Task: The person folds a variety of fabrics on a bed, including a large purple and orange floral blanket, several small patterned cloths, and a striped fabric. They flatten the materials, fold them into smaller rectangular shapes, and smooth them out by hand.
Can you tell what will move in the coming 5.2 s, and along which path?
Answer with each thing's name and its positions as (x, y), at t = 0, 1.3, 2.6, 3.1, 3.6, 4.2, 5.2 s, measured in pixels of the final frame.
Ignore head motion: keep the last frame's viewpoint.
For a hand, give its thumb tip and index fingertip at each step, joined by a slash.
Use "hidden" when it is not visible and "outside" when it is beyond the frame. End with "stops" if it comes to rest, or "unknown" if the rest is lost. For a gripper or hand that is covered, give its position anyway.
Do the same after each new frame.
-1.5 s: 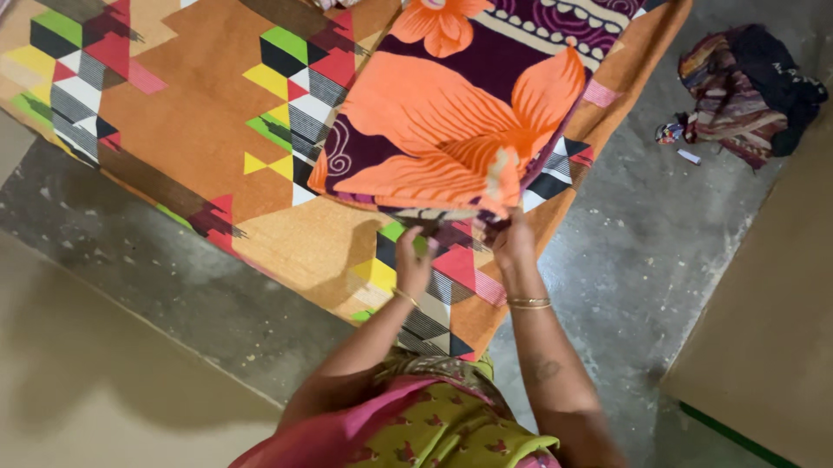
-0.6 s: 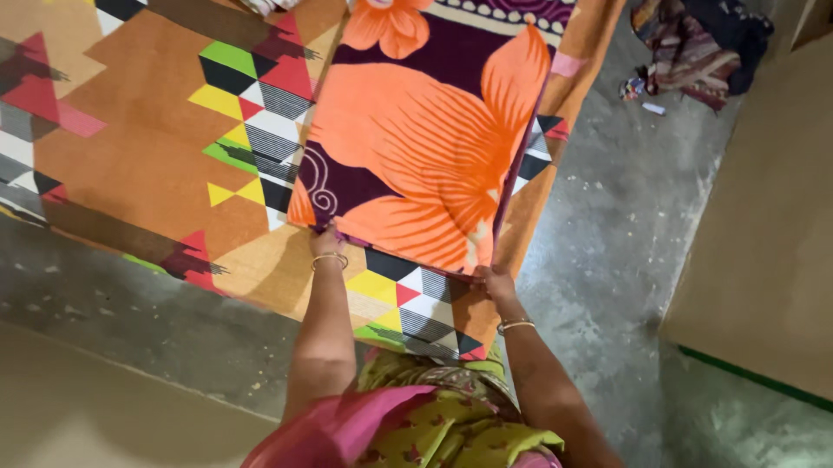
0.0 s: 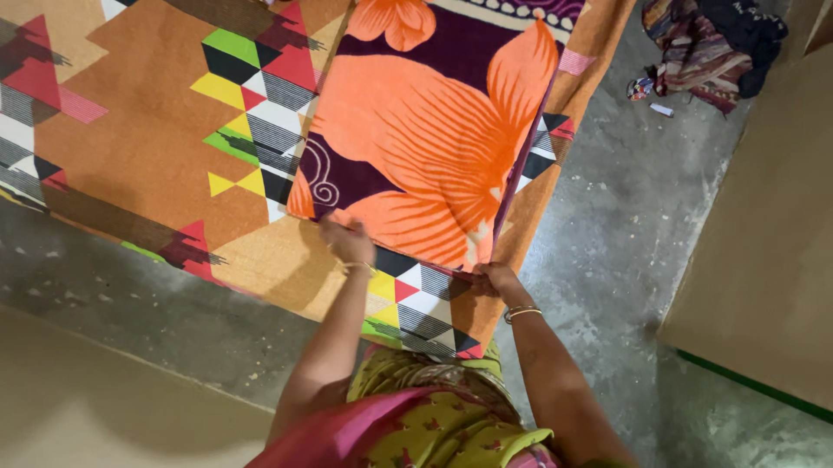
left hand: (359, 215)/(345, 208) (467, 291)/(466, 257) (302, 198)/(298, 209) (345, 192)/(313, 185) (489, 219)/(445, 199) (489, 226)/(442, 198) (479, 228)/(444, 202)
right hand: (476, 263)/(473, 270) (536, 127)/(537, 131) (455, 256)/(458, 229) (457, 255)/(461, 228) (489, 277)/(486, 246) (584, 236)/(587, 217) outside

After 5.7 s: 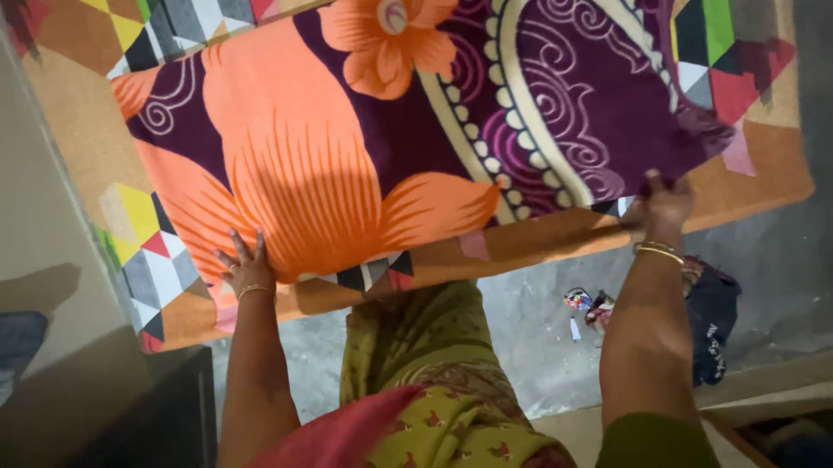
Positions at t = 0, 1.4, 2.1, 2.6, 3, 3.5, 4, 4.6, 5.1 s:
purple and orange floral blanket: (384, 137) (398, 139) (461, 80) (431, 105) (414, 122) (407, 140) (395, 137) (408, 131) (401, 140)
left hand: (256, 264)/(260, 230) (411, 218)/(371, 166) (409, 224)/(367, 172) (411, 222)/(367, 168) (407, 224)/(368, 182) (244, 274)/(220, 286) (222, 289)/(218, 282) (210, 277)/(228, 279) (224, 261)/(235, 250)
right hand: (648, 170)/(659, 165) outside (577, 86)/(591, 53) (685, 134)/(705, 121) (668, 180)/(658, 192) (647, 172)/(622, 197) (593, 169)/(582, 178) (600, 185)/(608, 205) (610, 173)/(603, 173)

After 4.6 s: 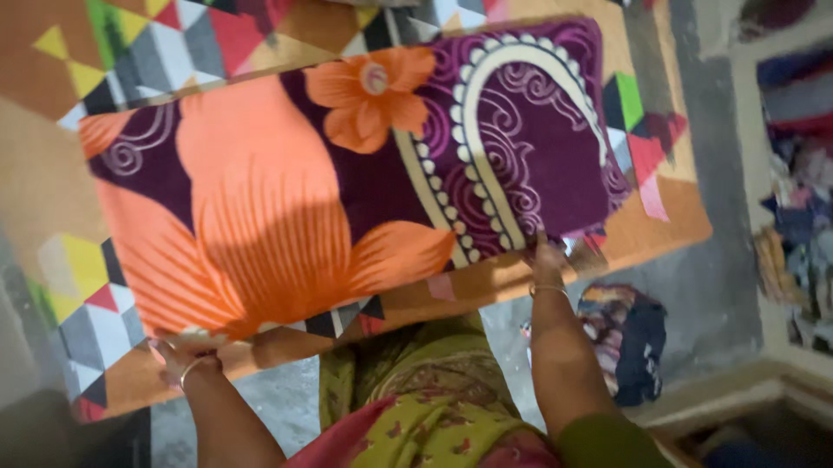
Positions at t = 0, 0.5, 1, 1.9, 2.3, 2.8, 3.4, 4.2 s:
purple and orange floral blanket: (367, 179) (361, 188) (365, 195) (374, 248) (380, 243) (385, 247) (389, 234) (381, 254)
left hand: (159, 333)/(179, 333) (176, 315)/(188, 302) (135, 338)/(137, 315) (45, 235)/(47, 221) (292, 251)/(272, 236) (313, 239)/(269, 221) (434, 231)/(390, 200) (524, 278)/(483, 263)
right hand: (541, 223)/(549, 239) (548, 213)/(542, 212) (612, 184)/(611, 167) (615, 94)/(612, 95) (517, 186)/(537, 158) (519, 216)/(542, 196) (530, 207)/(534, 183) (542, 219)/(538, 193)

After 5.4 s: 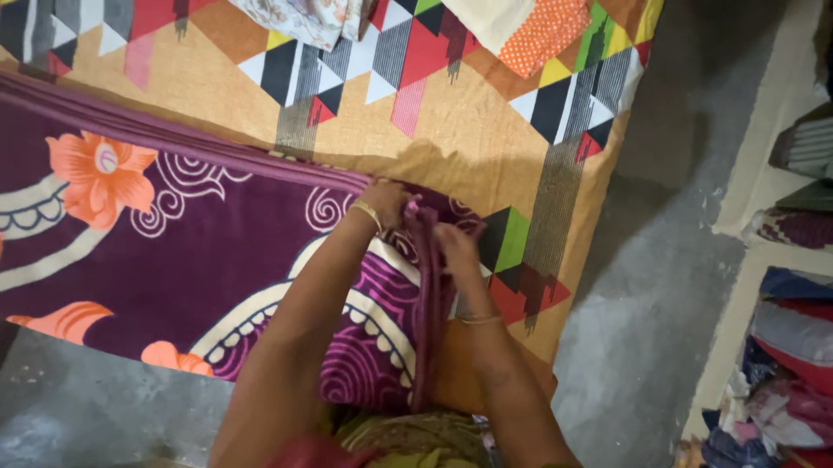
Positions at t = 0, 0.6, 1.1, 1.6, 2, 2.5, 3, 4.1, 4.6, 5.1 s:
purple and orange floral blanket: (176, 241) (176, 263) (175, 272) (169, 264) (163, 265) (165, 260) (160, 271) (143, 266) (168, 269) (183, 245)
left hand: (398, 236)/(415, 199) (387, 266)/(403, 239) (401, 273)/(417, 235) (402, 267)/(417, 240) (407, 267)/(418, 238) (415, 255)/(416, 230) (322, 194)/(303, 174) (258, 180)/(270, 167) (166, 127)/(142, 123) (289, 198)/(253, 163)
right hand: (440, 231)/(442, 223) (480, 211)/(484, 209) (437, 226)/(415, 227) (445, 245)/(446, 230) (450, 239)/(441, 233) (418, 261)/(443, 213) (367, 316)/(368, 297) (418, 344)/(417, 322) (458, 284)/(467, 263) (471, 220)/(485, 227)

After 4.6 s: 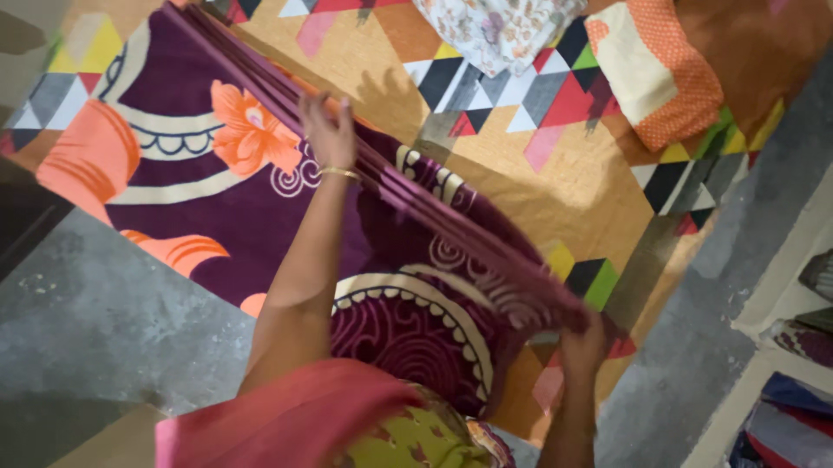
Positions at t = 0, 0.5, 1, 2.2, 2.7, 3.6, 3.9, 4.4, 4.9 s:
purple and orange floral blanket: (299, 227) (294, 208) (296, 212) (322, 227) (331, 216) stops
left hand: (354, 102)/(330, 92) (418, 193)/(389, 152) (434, 218)/(409, 175) (319, 321)/(274, 319) (328, 333)/(308, 320) (399, 363)/(377, 324) (411, 340)/(395, 299) (238, 278)/(216, 251) (251, 274)/(231, 239)
right hand: (558, 315)/(572, 298) (566, 259)/(568, 268) (534, 262)/(567, 255) (495, 331)/(523, 330) (495, 357)/(517, 347) (499, 325)/(532, 306) (437, 295)/(454, 250) (431, 288)/(447, 233) (420, 278)/(436, 228)

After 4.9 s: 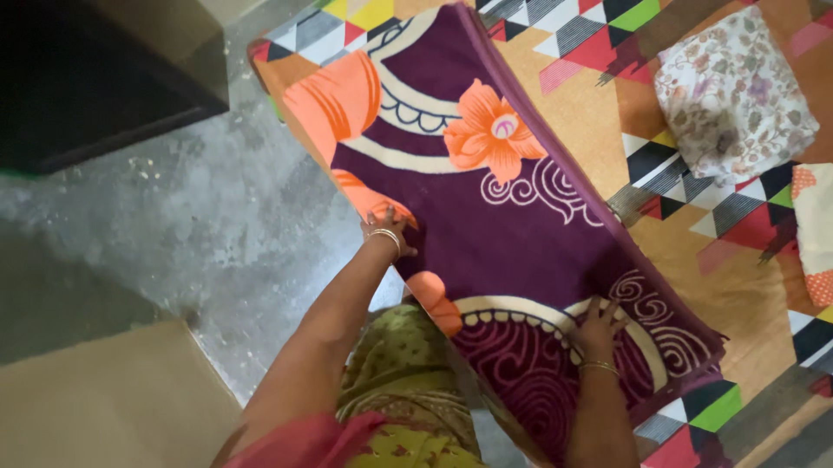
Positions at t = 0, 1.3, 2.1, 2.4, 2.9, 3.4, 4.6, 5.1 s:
purple and orange floral blanket: (492, 234) (492, 234) (480, 230) (487, 224) (495, 259) (506, 276) (638, 110) (530, 189)
left hand: (415, 255)/(405, 216) (455, 128)/(478, 106) (461, 35)/(452, 21) (406, 58)/(433, 37) (410, 56)/(441, 43) (424, 46)/(441, 24) outside (334, 77)/(339, 56)
right hand: (560, 326)/(597, 288) (507, 214)/(541, 211) (509, 222)/(541, 217) (506, 157)/(559, 119) (581, 231)/(594, 202) (655, 279)/(660, 260) outside (624, 400)/(632, 393)

